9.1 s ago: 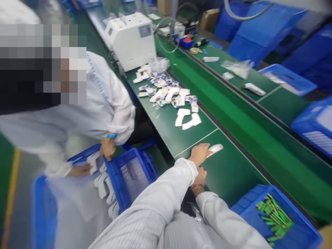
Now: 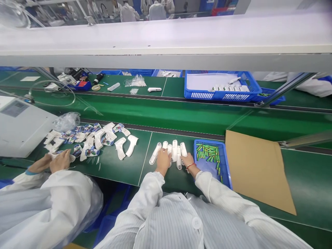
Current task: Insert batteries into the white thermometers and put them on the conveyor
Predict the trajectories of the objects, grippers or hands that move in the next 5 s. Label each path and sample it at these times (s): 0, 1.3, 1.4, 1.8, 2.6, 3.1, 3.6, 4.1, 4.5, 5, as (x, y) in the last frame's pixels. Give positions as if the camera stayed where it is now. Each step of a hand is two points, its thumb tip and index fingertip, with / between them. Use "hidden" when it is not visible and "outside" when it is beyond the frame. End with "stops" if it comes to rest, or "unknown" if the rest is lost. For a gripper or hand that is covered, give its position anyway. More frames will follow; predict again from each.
white thermometer: (175, 150) (218, 181) (233, 191) (244, 192) (233, 170) (219, 159) (207, 155) (212, 155) (211, 152) (208, 147)
white thermometer: (179, 158) hidden hidden hidden (179, 150) stops
white thermometer: (184, 151) hidden hidden hidden (183, 159) stops
green battery: hidden hidden hidden (210, 161) (227, 179) (215, 170) (206, 164) (210, 166) (209, 165) (208, 159)
green battery: hidden hidden hidden hidden hidden hidden (206, 154) (215, 154) (211, 163) (209, 158)
left hand: (170, 153)/(168, 149) (201, 161)/(206, 151) (209, 168)/(212, 155) (219, 169)/(216, 155) (220, 158)/(218, 150) (213, 154)/(208, 148) (198, 146)/(198, 143) (202, 147)/(201, 142) (201, 145)/(200, 141) (200, 142)/(199, 138)
right hand: (182, 157)/(184, 155) (201, 155)/(202, 153) (201, 155)/(203, 154) (205, 160)/(205, 161) (225, 181)/(224, 174) (218, 179)/(210, 170) (208, 156)/(207, 155) (215, 157)/(210, 154) (217, 170)/(207, 165) (215, 167)/(207, 161)

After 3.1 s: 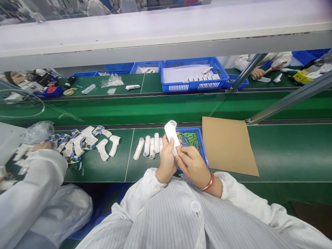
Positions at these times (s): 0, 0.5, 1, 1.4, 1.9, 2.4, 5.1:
white thermometer: (173, 139) (167, 138) (167, 136) (166, 134) (165, 130) (169, 127) (164, 114)
white thermometer: (157, 142) (157, 142) (157, 142) (157, 142) (157, 142) (157, 142) (156, 150)
green battery: (175, 149) (170, 146) (170, 147) (170, 146) (170, 142) (173, 138) (165, 119)
green battery: hidden (183, 141) (184, 138) (173, 145) (172, 141) (175, 137) (167, 118)
left hand: (174, 137)/(172, 133) (164, 133)/(165, 130) (164, 132)/(166, 129) (164, 131)/(165, 128) (164, 129)/(165, 126) (166, 125)/(167, 123) (166, 160)/(163, 152)
right hand: (178, 157)/(173, 151) (186, 142)/(185, 142) (184, 141)/(181, 139) (179, 150)/(171, 147) (178, 148)/(171, 144) (180, 141)/(175, 139) (186, 152)/(182, 151)

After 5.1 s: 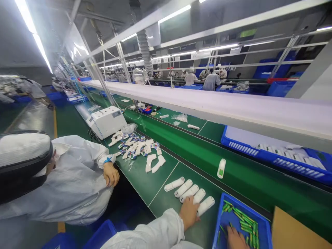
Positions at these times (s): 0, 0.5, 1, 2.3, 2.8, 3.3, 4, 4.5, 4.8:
white thermometer: (198, 198) (203, 186) (218, 191) (231, 191) (228, 189) (230, 185) (246, 185) (232, 181) (228, 153)
green battery: hidden (244, 228) (245, 197) (244, 200) (238, 198) (240, 195) (251, 195) (230, 162) (226, 156)
green battery: hidden hidden hidden hidden (242, 206) (245, 208) (250, 197) (232, 164) (228, 157)
left hand: (201, 220)/(201, 207) (197, 184)/(194, 175) (205, 172)/(216, 184) (218, 179)/(225, 189) (210, 173)/(215, 180) (207, 170)/(213, 177) (218, 179)/(225, 190) (221, 177)/(221, 179) (223, 155)/(223, 157)
right hand: (232, 235)/(224, 227) (241, 227)/(242, 228) (234, 210)/(235, 200) (222, 214)/(216, 207) (231, 212)/(227, 214) (233, 215)/(231, 212) (223, 210)/(230, 212) (232, 213)/(238, 225) outside/(230, 238)

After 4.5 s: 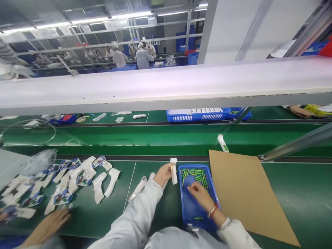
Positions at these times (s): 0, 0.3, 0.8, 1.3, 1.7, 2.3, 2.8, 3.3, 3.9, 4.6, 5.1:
white thermometer: (174, 170) (168, 137) (171, 135) (251, 138) stops
white thermometer: hidden hidden hidden (168, 182) (172, 196) (177, 236) outside outside (169, 239) (171, 238) (160, 229)
green battery: (168, 157) (167, 142) (170, 139) (253, 143) stops
green battery: (171, 158) (169, 142) (172, 139) (255, 143) stops
green battery: hidden hidden (196, 184) (193, 187) (198, 191) (207, 212) (203, 228) outside (176, 227) (175, 221) (165, 207)
left hand: (173, 158)/(173, 160) (170, 135)/(171, 137) (172, 138)/(167, 137) (169, 186)/(169, 178) (175, 195)/(176, 180) (167, 220)/(168, 189) (156, 193)/(171, 189) (161, 201)/(178, 200) (165, 190)/(177, 195) (167, 188)/(178, 196) (157, 183)/(164, 186)
right hand: (187, 185)/(194, 190) (200, 204)/(194, 198) (199, 191)/(193, 187) (195, 190)/(193, 191) (200, 185)/(196, 189) (197, 216)/(202, 208) (204, 232)/(195, 210) (186, 244)/(179, 233) (176, 230)/(172, 231) (178, 222)/(173, 217) (193, 184)/(191, 181)

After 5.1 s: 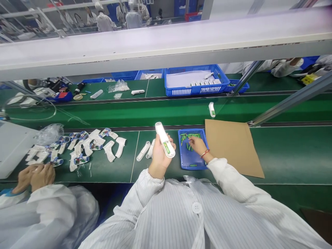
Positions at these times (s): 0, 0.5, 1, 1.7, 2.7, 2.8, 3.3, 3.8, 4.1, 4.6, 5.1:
white thermometer: (165, 140) (168, 140) (173, 133) (182, 132) (166, 108) (167, 105) (176, 109) stops
white thermometer: (157, 148) (157, 148) (157, 148) (157, 148) (157, 148) (157, 148) (157, 148) (159, 149) (168, 147) (167, 141) (168, 140)
green battery: (167, 148) (168, 150) (173, 148) (179, 152) hidden hidden (175, 113) stops
green battery: hidden (187, 146) (176, 146) (182, 151) hidden hidden (177, 113) stops
green battery: hidden hidden hidden hidden hidden hidden (189, 159) (191, 150) (190, 150) (188, 158) (194, 153)
left hand: (160, 134)/(166, 135) (161, 134)/(168, 135) (162, 132)/(172, 133) (170, 133)/(181, 135) (167, 115)/(164, 115) (168, 113)/(165, 113) (159, 131)/(158, 131) (157, 155)/(160, 149) (162, 152)/(168, 146) (158, 142)/(161, 127) (159, 143)/(164, 120)
right hand: (189, 142)/(187, 141) (187, 145)/(188, 145) (185, 153)/(177, 151) (182, 154)/(190, 150) (196, 163)/(193, 162) (195, 161)/(192, 162) (193, 161)/(190, 160) (190, 152)/(189, 149) (188, 144)/(188, 147) (190, 146)/(186, 152) (192, 157)/(190, 147)

